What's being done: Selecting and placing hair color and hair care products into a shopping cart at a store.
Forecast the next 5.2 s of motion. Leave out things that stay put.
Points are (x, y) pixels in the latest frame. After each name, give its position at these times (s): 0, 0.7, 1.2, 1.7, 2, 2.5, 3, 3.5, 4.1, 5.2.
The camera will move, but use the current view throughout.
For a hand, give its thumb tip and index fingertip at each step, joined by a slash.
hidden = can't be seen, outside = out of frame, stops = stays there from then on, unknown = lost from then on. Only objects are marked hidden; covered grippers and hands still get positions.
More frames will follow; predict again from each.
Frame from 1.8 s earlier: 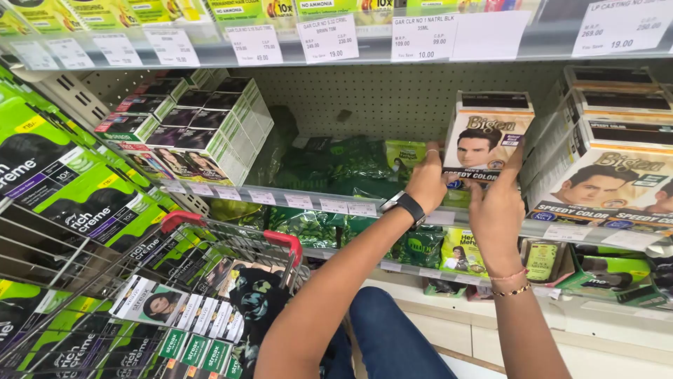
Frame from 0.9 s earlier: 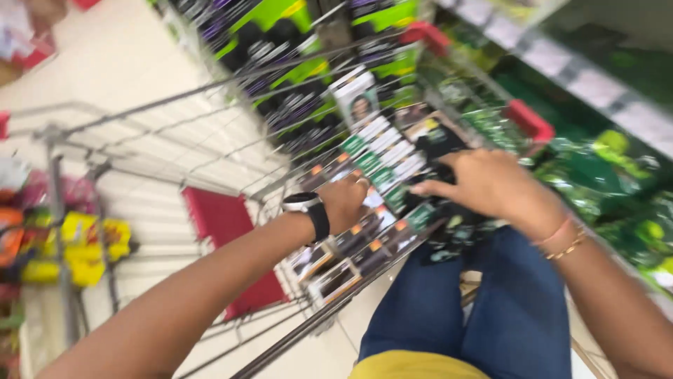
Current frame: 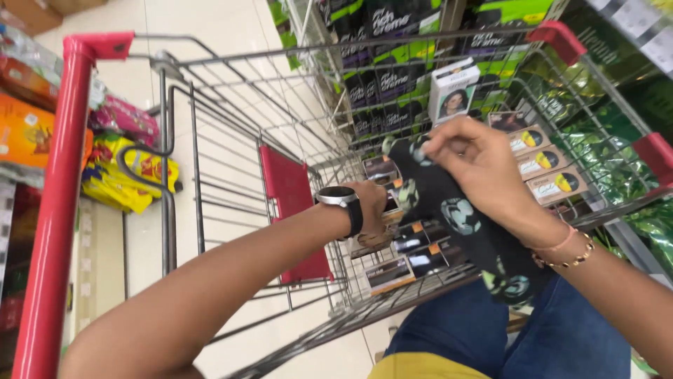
Bigen Speedy Color box: (379, 227) (502, 147) (643, 78) (657, 72) (628, 74) (651, 67) outside outside outside outside
black patterned cloth: (463, 219) (478, 220) (511, 228) (523, 223) (515, 227) (514, 239) (509, 185) stops
left hand: (376, 229)/(368, 212) (484, 152)/(487, 115) (590, 62)/(598, 7) (591, 137)/(582, 74) (566, 133)/(547, 80) (564, 121)/(545, 76) outside outside outside outside
right hand: (431, 151)/(433, 149) (474, 192)/(495, 142) (544, 159)/(595, 104) (562, 158)/(620, 110) (549, 157)/(595, 123) (559, 150)/(633, 101) outside outside outside outside

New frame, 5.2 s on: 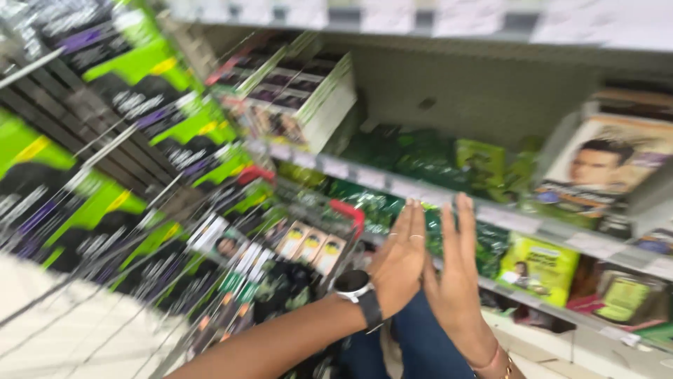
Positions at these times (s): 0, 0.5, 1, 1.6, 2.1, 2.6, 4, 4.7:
Bigen Speedy Color box: outside outside outside outside (166, 333) (212, 250) (349, 210) (619, 202)
black patterned cloth: (286, 292) (303, 329) (324, 340) (261, 358) (274, 335) (318, 304) (343, 271) (343, 271)
left hand: (415, 254)/(412, 204) outside/(249, 368) outside outside/(206, 368) (215, 324)/(156, 255) (197, 248)/(163, 207) (343, 249)/(326, 207) (531, 226)/(549, 178)
right hand: (426, 251)/(447, 204) (261, 363)/(268, 321) outside (181, 330)/(172, 319) (231, 345)/(197, 302) (289, 280)/(284, 234) (349, 266)/(385, 206) (585, 238)/(637, 216)

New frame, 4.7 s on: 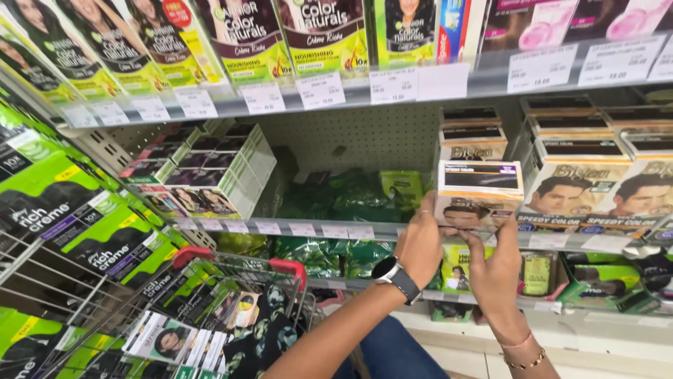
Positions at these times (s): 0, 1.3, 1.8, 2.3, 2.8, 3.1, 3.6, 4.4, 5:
Bigen Speedy Color box: (477, 200) (480, 182) (486, 177) (496, 181) (502, 178) (499, 184) (503, 184) hidden hidden
black patterned cloth: (263, 337) (263, 337) (263, 337) (263, 337) (263, 337) (263, 337) (263, 337) (263, 337) (243, 373)
left hand: (433, 233)/(432, 191) (439, 211)/(433, 185) (424, 151)/(457, 152) (437, 154)/(464, 153) (444, 148)/(463, 151) (441, 131)/(453, 140) (442, 135)/(456, 144) (288, 319)/(273, 291) outside
right hand: (471, 233)/(495, 206) (460, 240)/(473, 215) (447, 251)/(458, 219) (461, 255)/(469, 224) (459, 253)/(469, 221) (457, 255)/(466, 226) (458, 257)/(466, 231) (285, 319)/(278, 276) (270, 375)/(273, 345)

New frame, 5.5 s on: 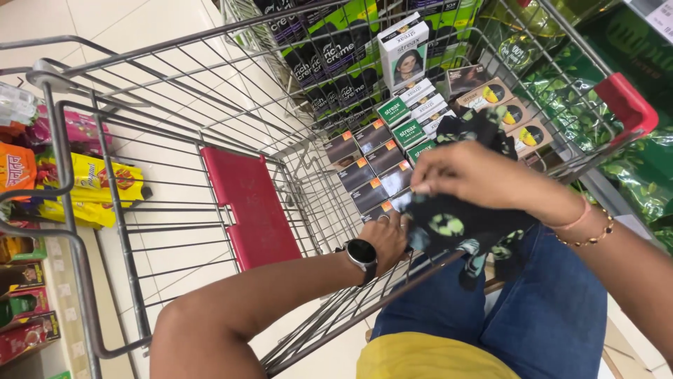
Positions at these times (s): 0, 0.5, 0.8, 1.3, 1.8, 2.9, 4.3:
black patterned cloth: (468, 205) (474, 182) (465, 191) (502, 157) (501, 161) (511, 161) (533, 176)
small black and white hair color box: (381, 216) (381, 213) (406, 210) (454, 132) (458, 89) (464, 56) (470, 73)
left hand: (407, 261)/(399, 229) (397, 248)/(390, 233) (406, 236)/(394, 206) (460, 129)/(460, 106) (457, 110)/(444, 53) (472, 105)/(458, 39) (469, 114)/(453, 64)
right hand: (424, 191)/(416, 187) (453, 220)/(451, 206) (419, 165)/(426, 155) (461, 118)/(473, 81) (453, 132)/(459, 92) (473, 115)/(505, 44) (479, 116)/(507, 55)

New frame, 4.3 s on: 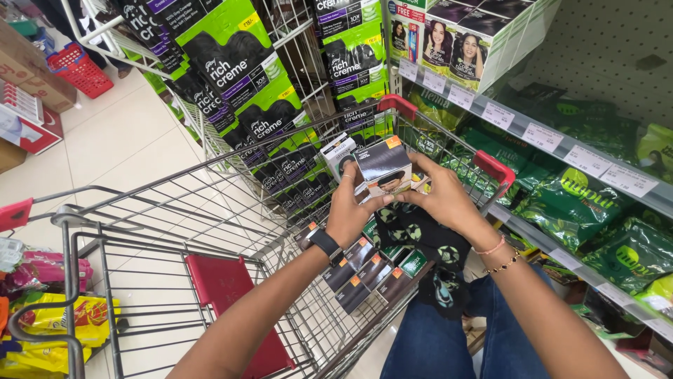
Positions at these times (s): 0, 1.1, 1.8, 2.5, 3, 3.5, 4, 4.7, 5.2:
black patterned cloth: (429, 244) (429, 244) (429, 244) (428, 239) (422, 248) (390, 221) (412, 231) (438, 228) (462, 243)
small black and white hair color box: (384, 171) outside outside hidden hidden hidden hidden hidden outside
small black and white hair color box: (352, 293) (352, 293) (352, 293) (352, 293) (343, 289) (329, 282) (354, 228) (401, 148) (485, 121)
left hand: (391, 199)/(371, 166) outside outside (348, 258)/(339, 257) (360, 318)/(342, 278) (354, 275)/(325, 254) (372, 203)/(354, 191) (413, 184)/(387, 143) (440, 167)/(425, 123)
right hand: (399, 199)/(405, 154) outside outside (398, 243)/(391, 205) (390, 245)/(377, 231) (364, 188)/(370, 176) (368, 224)/(356, 186) (409, 184)/(414, 145) (438, 174)/(473, 126)

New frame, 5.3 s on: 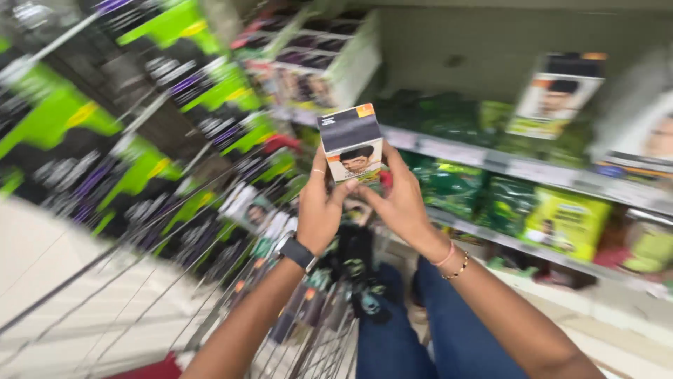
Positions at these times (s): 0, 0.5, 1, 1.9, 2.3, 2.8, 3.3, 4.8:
black patterned cloth: (360, 268) (360, 268) (360, 268) (346, 265) (343, 268) (290, 293) (290, 297) (311, 267)
small black and white hair color box: (351, 144) (574, 125) (569, 122) hidden hidden hidden hidden hidden
small black and white hair color box: hidden hidden hidden hidden (270, 313) (264, 315) (257, 309) (258, 219)
left hand: (352, 181)/(327, 139) (556, 149)/(548, 105) (544, 146)/(536, 117) (280, 277)/(276, 275) (283, 333)/(262, 306) (285, 336)/(265, 311) (284, 333)/(261, 304) (277, 228)/(237, 165)
right hand: (351, 188)/(375, 141) (547, 158)/(605, 124) (544, 156)/(610, 119) (315, 271)/(313, 231) (315, 265)/(305, 266) (263, 272)/(256, 266) (264, 280)/(252, 271) (271, 234)/(259, 198)

